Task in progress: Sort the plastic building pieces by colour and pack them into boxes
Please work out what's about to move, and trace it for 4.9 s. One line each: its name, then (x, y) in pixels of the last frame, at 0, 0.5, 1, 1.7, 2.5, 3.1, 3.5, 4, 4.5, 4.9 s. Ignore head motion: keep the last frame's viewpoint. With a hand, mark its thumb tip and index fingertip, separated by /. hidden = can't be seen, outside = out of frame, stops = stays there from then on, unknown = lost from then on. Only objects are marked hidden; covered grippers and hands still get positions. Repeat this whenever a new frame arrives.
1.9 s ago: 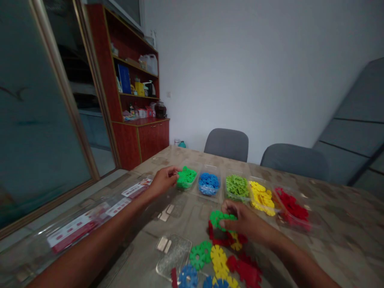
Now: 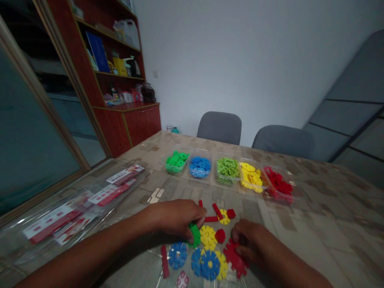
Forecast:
pair of green snowflake pieces: (194, 234) (174, 154) hidden hidden hidden hidden hidden hidden hidden hidden
bunch of red snowflake pieces: (235, 258) (235, 257) (236, 256) (236, 255) (278, 185) hidden hidden hidden hidden hidden
bunch of red sticks: (211, 215) (211, 215) (211, 215) (212, 216) (209, 215) (204, 214) (205, 216) (207, 219) (208, 214) (236, 210)
small red polygon piece: (220, 236) (220, 236) (220, 236) (220, 236) (220, 236) (220, 236) (219, 234) (244, 222) hidden hidden
left hand: (188, 245)/(194, 230) (178, 156)/(176, 156) (203, 197)/(209, 191) (210, 227)/(221, 217) (204, 220)/(211, 219) (200, 224)/(207, 214) (201, 224)/(205, 218) (204, 227)/(206, 221) (205, 222)/(207, 216) (233, 218)/(234, 212)
right hand: (245, 252)/(239, 249) (244, 251)/(238, 249) (235, 227)/(224, 211) (239, 273)/(232, 246) (277, 180)/(278, 181) (278, 189)/(274, 189) (226, 251)/(216, 238) (247, 224)/(244, 224) (297, 186)/(295, 186) (306, 193)/(301, 193)

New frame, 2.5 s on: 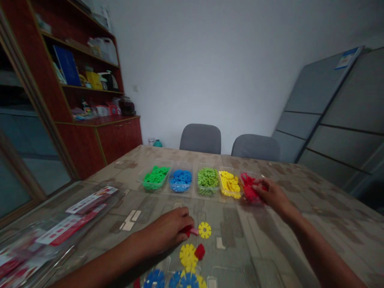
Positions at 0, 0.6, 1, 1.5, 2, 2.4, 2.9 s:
bunch of red sticks: (190, 231) (185, 232) (186, 233) (187, 236) (188, 231) (214, 221) hidden
small red polygon piece: (200, 252) (200, 252) (199, 251) (223, 232) hidden hidden hidden
left hand: (184, 239)/(192, 236) (179, 245)/(187, 231) (181, 244)/(185, 237) (184, 246)/(186, 239) (185, 240)/(186, 233) (211, 230)/(212, 224) (261, 180)/(258, 177)
right hand: (250, 185)/(252, 186) (251, 193)/(248, 194) (205, 269)/(195, 256) (226, 233)/(222, 234) (266, 188)/(265, 189) (273, 194)/(270, 194) (278, 191)/(274, 192)

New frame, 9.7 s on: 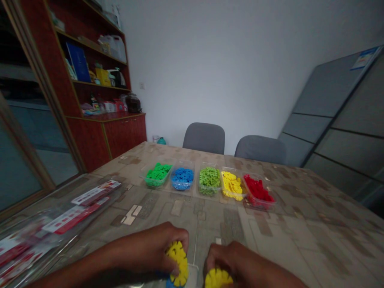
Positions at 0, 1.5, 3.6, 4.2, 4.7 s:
blue snowflake piece: (165, 269) (165, 269) (168, 219) hidden hidden
left hand: (170, 280)/(182, 259) (217, 185)/(220, 182) (166, 219)/(170, 217) (164, 163)/(164, 161) (170, 155)/(172, 152)
right hand: (225, 287)/(216, 272) (248, 205)/(245, 207) unknown

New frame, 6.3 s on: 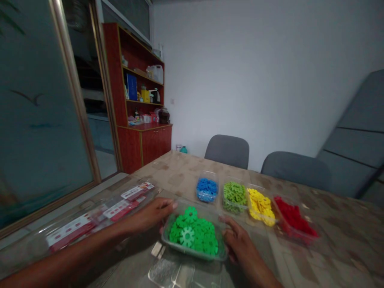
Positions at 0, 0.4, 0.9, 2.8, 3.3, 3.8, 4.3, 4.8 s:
clear box of green pieces: (194, 235) (211, 275) (214, 286) (214, 279) stops
left hand: (181, 206)/(173, 219) (190, 238)/(179, 253) (189, 247)/(177, 264) (137, 196)/(138, 186) (141, 210)/(143, 194) (141, 199)/(146, 188) (133, 194)/(145, 186) (137, 191)/(150, 182)
right hand: (220, 229)/(218, 220) (238, 262)/(233, 248) (242, 265)/(234, 263) unknown

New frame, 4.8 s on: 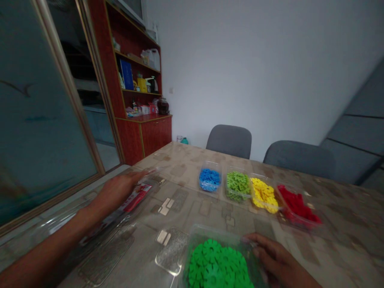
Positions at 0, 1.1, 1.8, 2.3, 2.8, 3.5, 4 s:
clear box of green pieces: (218, 265) (218, 265) (218, 265) (218, 265) (222, 278) (220, 274) (221, 275)
clear lid with label: (140, 179) (169, 198) (170, 194) (182, 199) (223, 257) (222, 258) (223, 265)
left hand: (139, 181)/(152, 173) (157, 203)/(162, 207) (151, 200)/(153, 205) (161, 207)/(162, 212) (200, 264)/(200, 276) (183, 235)/(184, 249) (190, 253)/(182, 243)

